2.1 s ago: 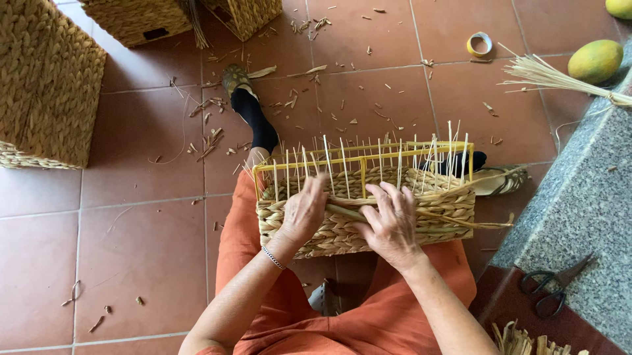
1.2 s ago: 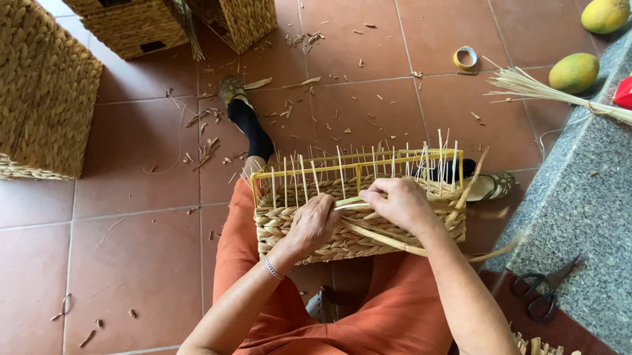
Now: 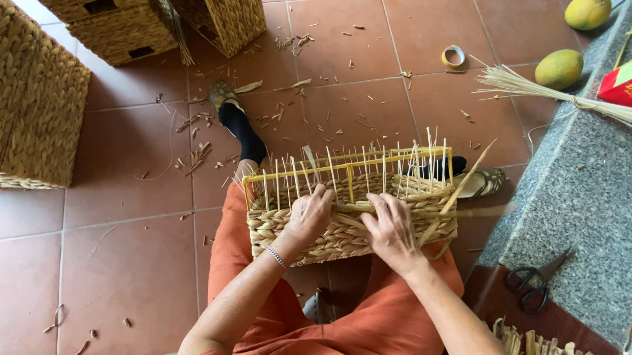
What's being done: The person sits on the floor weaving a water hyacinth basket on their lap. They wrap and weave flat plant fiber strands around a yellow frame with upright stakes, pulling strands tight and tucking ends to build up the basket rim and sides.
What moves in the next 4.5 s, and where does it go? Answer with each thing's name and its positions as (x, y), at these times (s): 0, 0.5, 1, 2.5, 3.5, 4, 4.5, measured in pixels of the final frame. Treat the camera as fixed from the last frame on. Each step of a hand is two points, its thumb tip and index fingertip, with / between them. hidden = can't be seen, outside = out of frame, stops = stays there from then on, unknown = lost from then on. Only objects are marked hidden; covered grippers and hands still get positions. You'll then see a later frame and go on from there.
left hand: (329, 206)/(326, 198) (327, 210)/(339, 196) (344, 225)/(335, 215) (329, 197)/(320, 174) (337, 192)/(331, 175) (345, 195)/(342, 205) (295, 206)/(302, 200)
right hand: (364, 223)/(369, 217) (365, 228)/(369, 228) (358, 200)/(360, 199) (445, 221)/(452, 209) (352, 180)/(349, 177) (349, 181)/(339, 173) (368, 183)/(362, 177)

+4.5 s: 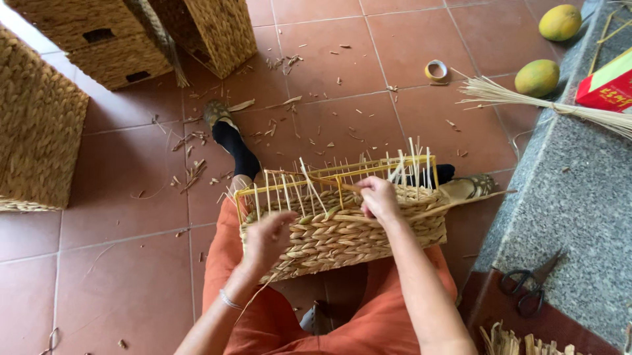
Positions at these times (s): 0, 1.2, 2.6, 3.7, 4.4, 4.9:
woven basket with yellow frame: (341, 222) (319, 227) (310, 225) (348, 220) stops
left hand: (290, 219)/(296, 213) (346, 164)/(350, 165) (397, 165)/(398, 166) (282, 172)/(277, 182) (316, 180)/(319, 168) (318, 189)/(316, 186)
right hand: (362, 193)/(355, 188) (358, 210)/(353, 212) (389, 236)/(378, 236) (425, 230)/(412, 229) stops

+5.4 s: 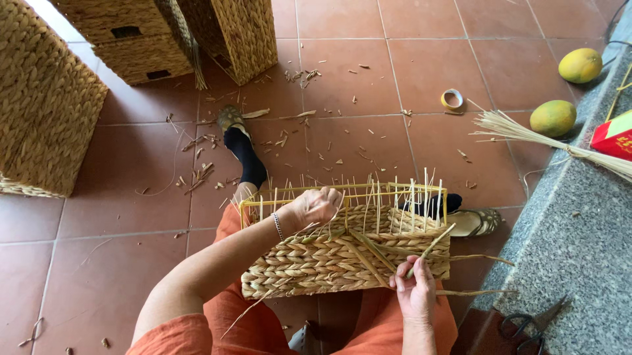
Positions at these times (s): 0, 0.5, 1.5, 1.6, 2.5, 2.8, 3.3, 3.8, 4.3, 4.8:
woven basket with yellow frame: (346, 245) (344, 245) (348, 241) (347, 242) (339, 240) (338, 239) (336, 239) stops
left hand: (323, 210)/(335, 195) (344, 200)/(335, 209) (283, 196)/(283, 197) (274, 194)/(279, 183) (329, 230)/(337, 225) (332, 230)/(341, 232) (343, 229)/(351, 217) (354, 250)/(357, 234) (352, 236)/(352, 230) (347, 242)/(346, 239)
right hand: (422, 261)/(410, 259) (422, 262)/(409, 259) (438, 259)/(426, 256) (448, 261)/(437, 257) (379, 266)/(390, 264) (387, 235)/(387, 232) (389, 232)/(397, 233) (371, 212)/(377, 216) (367, 230)/(378, 205) (360, 229)/(377, 227)

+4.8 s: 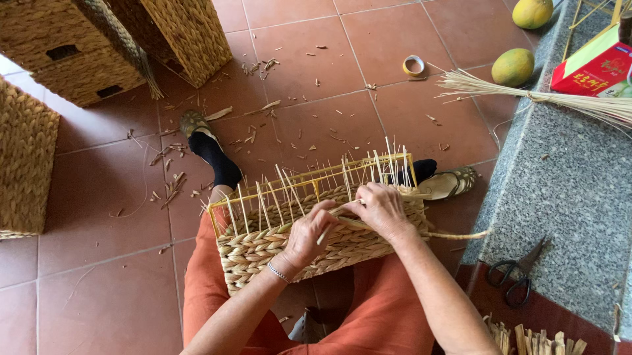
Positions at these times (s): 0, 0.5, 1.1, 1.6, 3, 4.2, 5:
woven basket with yellow frame: (318, 224) (320, 224) (320, 222) (318, 224) (314, 224) (322, 216) (309, 213)
left hand: (332, 224)/(330, 221) (332, 199)/(331, 197) (334, 202)/(327, 187) (335, 206)/(337, 204) (341, 219)/(343, 213) (230, 235)/(218, 217) (271, 209)/(273, 192)
right hand: (344, 209)/(360, 203) (365, 216)/(373, 202) (371, 227)/(383, 227) (384, 220)/(396, 217) (356, 203)/(370, 200) (406, 212)/(422, 220) (397, 244)/(411, 250)

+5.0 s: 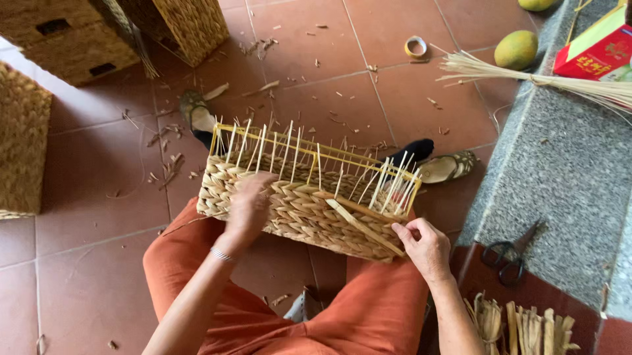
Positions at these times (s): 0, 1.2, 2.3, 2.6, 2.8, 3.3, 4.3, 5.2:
woven basket with yellow frame: (308, 195) (301, 193) (298, 194) (300, 194) (299, 193) (299, 194) (299, 192) (282, 194)
left hand: (270, 191)/(273, 174) (352, 201)/(355, 184) (334, 202)/(335, 189) (340, 185)/(342, 172) (339, 187)/(346, 180) (348, 201)/(348, 200) (350, 207)/(353, 197) (341, 192)/(339, 186)
right hand: (395, 226)/(409, 232) (385, 220)/(383, 215) (352, 199)/(364, 201) (364, 210)/(369, 198) (352, 231)/(368, 214) (379, 197)/(387, 189) (358, 203)/(356, 203) (362, 219)/(374, 223)

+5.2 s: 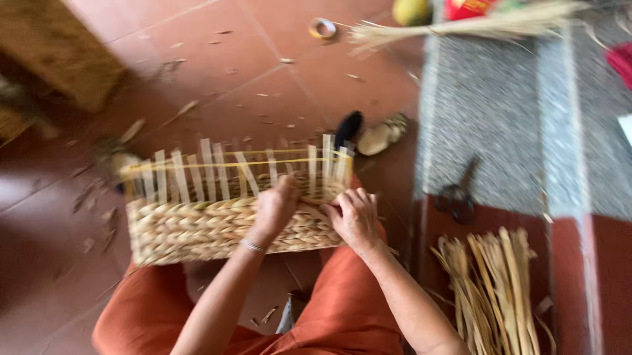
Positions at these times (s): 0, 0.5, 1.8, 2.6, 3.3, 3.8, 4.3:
woven basket with yellow frame: (240, 210) (218, 202) (251, 206) stops
long water hyacinth strand: hidden hidden (410, 222) (417, 219) (405, 212) (387, 181) (367, 201)
left hand: (298, 187)/(294, 182) (266, 189)/(265, 178) (296, 214)/(300, 206) (299, 189)/(295, 171) (312, 187)/(314, 183) (320, 202)/(315, 206) (314, 196)/(313, 189)
right hand: (325, 207)/(336, 206) (448, 243)/(449, 241) (309, 197)/(319, 198) (336, 196)/(345, 189) (345, 209)/(344, 199) (333, 179)/(339, 185) (338, 189)/(340, 183)

